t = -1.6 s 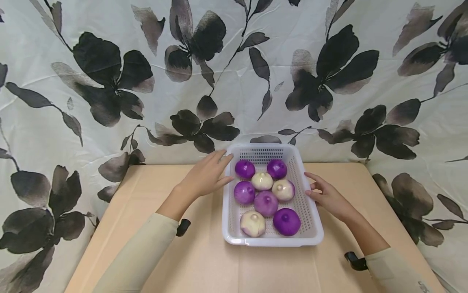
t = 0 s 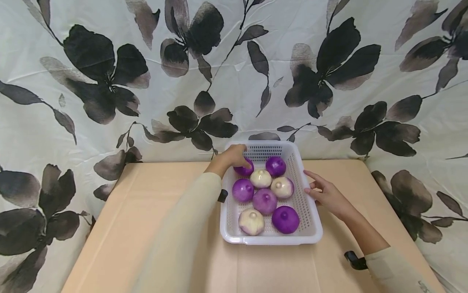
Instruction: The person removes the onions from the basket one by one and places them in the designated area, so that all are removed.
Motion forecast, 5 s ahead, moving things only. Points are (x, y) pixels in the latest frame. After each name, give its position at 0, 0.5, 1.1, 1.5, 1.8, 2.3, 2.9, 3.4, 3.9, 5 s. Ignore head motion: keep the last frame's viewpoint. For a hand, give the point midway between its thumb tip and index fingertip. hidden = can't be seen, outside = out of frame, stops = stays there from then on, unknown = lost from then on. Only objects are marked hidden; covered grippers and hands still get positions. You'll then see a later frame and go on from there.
purple onion: (244, 167) (244, 168) (246, 170) (247, 169) (248, 163) (249, 154) (233, 146) (211, 153) (203, 168) (206, 171)
left hand: (247, 159) (247, 169) (247, 172) (248, 169) (249, 163) (248, 152) (231, 143) (209, 152) (200, 168) (203, 169)

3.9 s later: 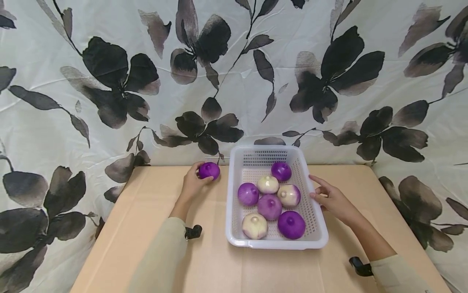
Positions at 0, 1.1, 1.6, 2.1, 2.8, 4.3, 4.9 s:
left hand: (206, 170) (209, 172) (209, 172) (207, 168) (220, 148) (277, 153) (279, 163)

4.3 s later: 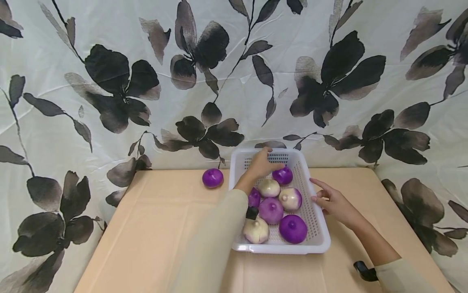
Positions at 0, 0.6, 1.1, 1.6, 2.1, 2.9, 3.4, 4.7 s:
purple onion: (282, 175) (282, 175) (282, 175) (282, 174) (284, 169) (281, 159) (269, 154) (207, 160)
left hand: (277, 157) (280, 166) (283, 173) (282, 172) (284, 166) (282, 155) (268, 152) (204, 158)

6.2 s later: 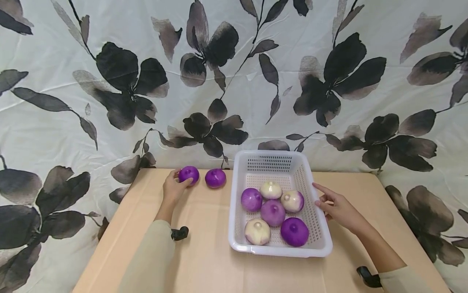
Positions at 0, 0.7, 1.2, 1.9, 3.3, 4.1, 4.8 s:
left hand: (183, 174) (183, 174) (183, 174) (183, 174) (185, 160) (228, 155) (266, 162)

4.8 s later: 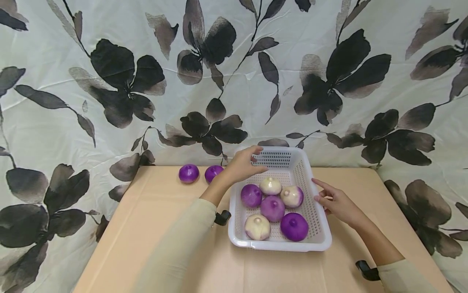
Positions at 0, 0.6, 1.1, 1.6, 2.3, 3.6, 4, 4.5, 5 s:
cream-white onion: (271, 186) (271, 186) (271, 186) (274, 180) (274, 181) (276, 163) (275, 159) (255, 154) (227, 151)
left hand: (264, 159) (275, 161) (274, 168) (271, 175) (272, 182) (275, 159) (274, 154) (253, 148) (223, 146)
right hand: (313, 190) (313, 180) stops

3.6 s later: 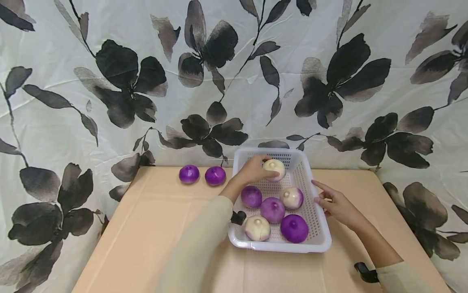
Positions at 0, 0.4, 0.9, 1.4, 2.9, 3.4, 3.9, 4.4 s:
cream-white onion: (273, 170) (273, 166) (251, 158) (223, 155) (161, 170) (159, 175) stops
left hand: (274, 166) (274, 161) (251, 153) (221, 149) (155, 165) (155, 171) stops

